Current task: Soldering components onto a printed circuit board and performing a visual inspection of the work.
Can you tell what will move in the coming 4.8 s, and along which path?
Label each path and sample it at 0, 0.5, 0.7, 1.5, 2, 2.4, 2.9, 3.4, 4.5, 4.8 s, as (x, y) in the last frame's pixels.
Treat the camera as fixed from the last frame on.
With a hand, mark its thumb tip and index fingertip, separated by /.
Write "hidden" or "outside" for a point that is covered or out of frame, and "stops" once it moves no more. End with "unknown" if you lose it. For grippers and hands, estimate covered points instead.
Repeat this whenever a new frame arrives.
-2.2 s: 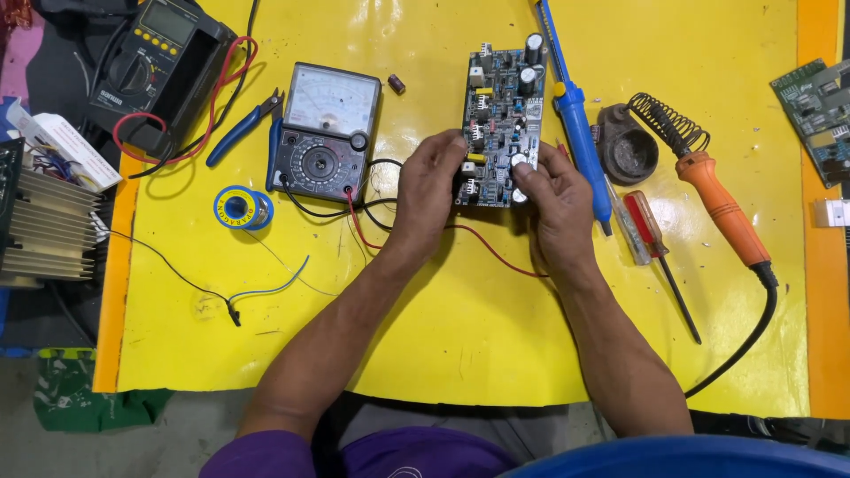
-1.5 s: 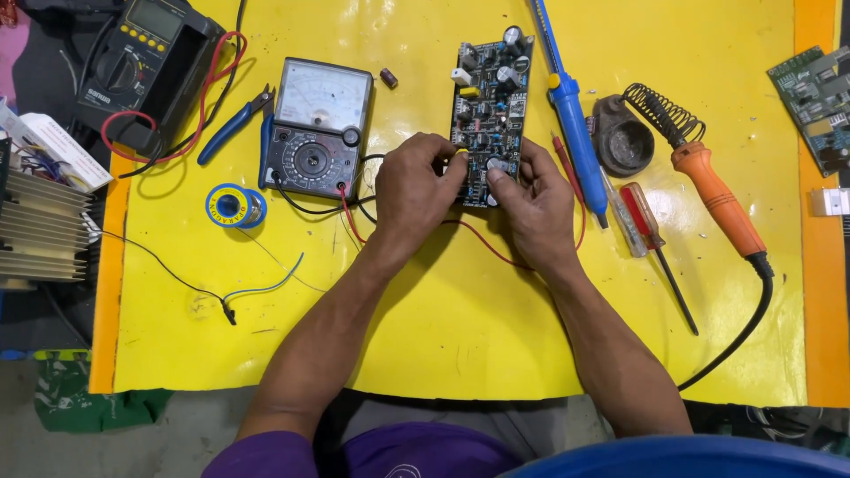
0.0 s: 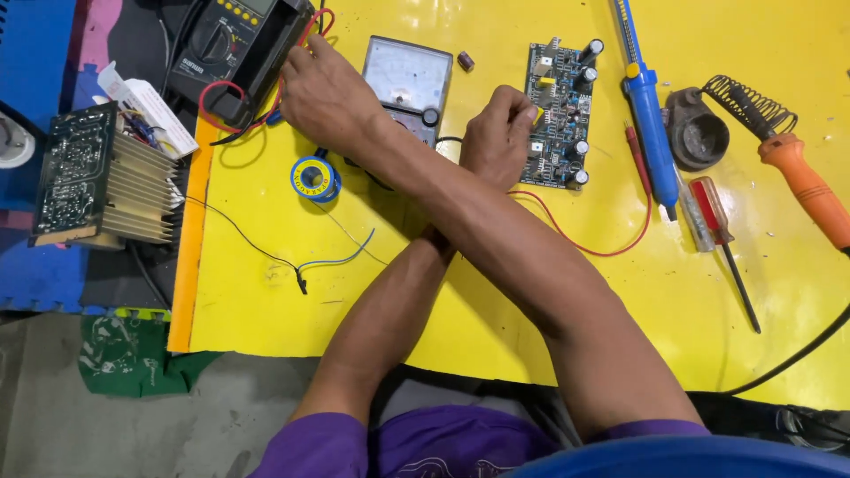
blue-handled flush cutters: (272, 117) (609, 79) (685, 93) (644, 73) (607, 106) (589, 137) (588, 138) (582, 134) (576, 131) (574, 131)
small yellow box capacitor: (538, 116) (534, 105) (538, 102) (545, 101) (537, 99) (536, 102) (545, 111) (542, 112) (534, 112) (532, 111)
left hand: (529, 110)/(523, 115) (528, 102)/(543, 92) (533, 101)/(548, 89) (539, 96)/(554, 85) (531, 94)/(544, 83) (530, 92)/(544, 83) (543, 99)/(555, 93) (539, 102)/(549, 98) (528, 103)/(539, 96) (525, 104)/(536, 97)
right hand: (291, 103)/(310, 95) (612, 63)/(623, 33) (698, 76)/(703, 61) (663, 100)/(673, 62) (635, 118)/(611, 147) (562, 142)/(585, 91) (569, 132)/(590, 86) (575, 125)/(586, 83) (572, 121)/(578, 83) (572, 119)/(576, 83)

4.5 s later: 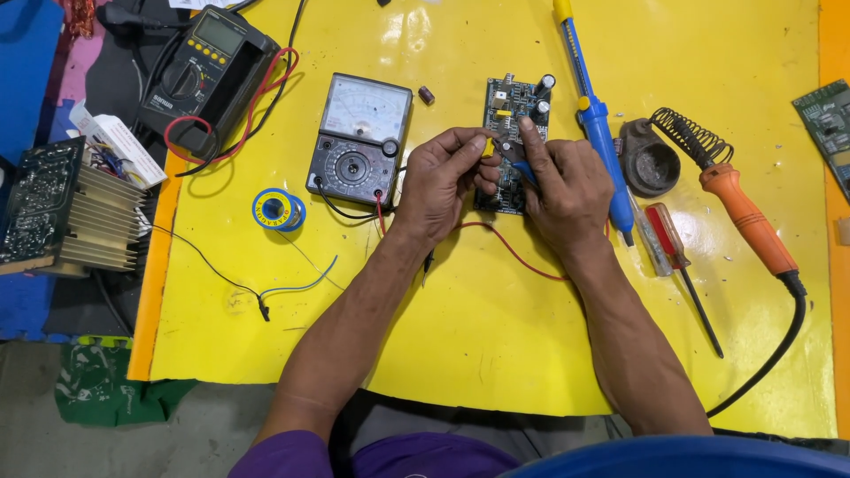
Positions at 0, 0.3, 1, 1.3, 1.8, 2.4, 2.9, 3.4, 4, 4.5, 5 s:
blue-handled flush cutters: (525, 166) (521, 166) (534, 174) (534, 175) (533, 176) (528, 180) (464, 238) (486, 246) stops
small yellow box capacitor: (487, 147) (485, 146) (486, 143) (488, 144) (489, 147) (490, 150) (436, 111) (485, 129) (538, 149) (509, 153) (507, 157)
left hand: (480, 140)/(492, 133) (477, 140)/(489, 134) (477, 134)/(490, 126) (482, 135)/(495, 129) (483, 139)/(497, 133) (485, 141)/(497, 133) (428, 105)/(436, 93) (505, 167)/(511, 142) (497, 171)/(467, 160) (473, 157)/(471, 136) (495, 179)/(475, 134)
right hand: (523, 156)/(523, 121) (523, 154)/(521, 122) (528, 162)/(531, 123) (528, 160)/(526, 128) (523, 166)/(520, 132) (525, 170)/(517, 142) (451, 250)/(463, 218) (508, 180)/(509, 157) (546, 149)/(547, 138) (515, 159)/(515, 149) (520, 162)/(516, 153)

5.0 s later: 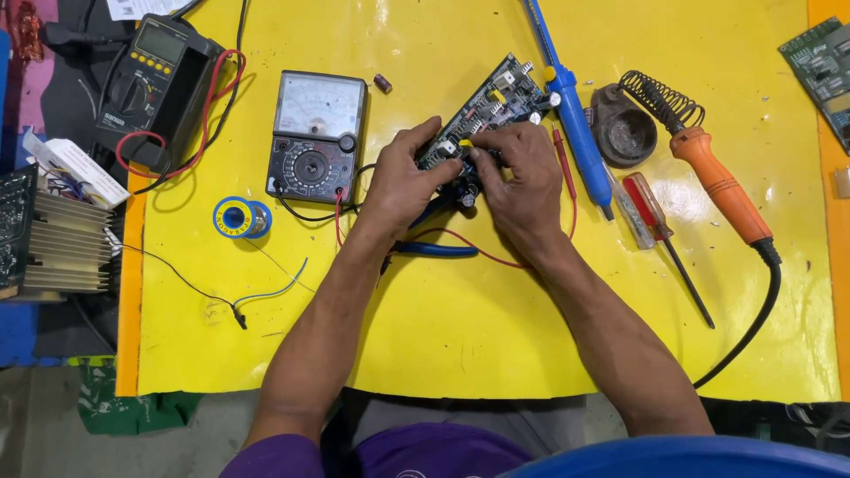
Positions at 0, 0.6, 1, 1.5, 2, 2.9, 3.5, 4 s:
black populated circuit board: (482, 129) (489, 127) (487, 124) (488, 123) (498, 113) (506, 102) stops
left hand: (460, 165)/(438, 119) (476, 174)/(464, 126) (470, 172)/(460, 125) (476, 172)/(464, 125) (475, 173)/(464, 116) (485, 172)/(470, 112) stops
right hand: (479, 146)/(473, 137) (484, 153)/(483, 148) (482, 146)/(481, 147) (481, 146)/(481, 147) (484, 144)/(487, 144) (488, 139)/(495, 136) stops

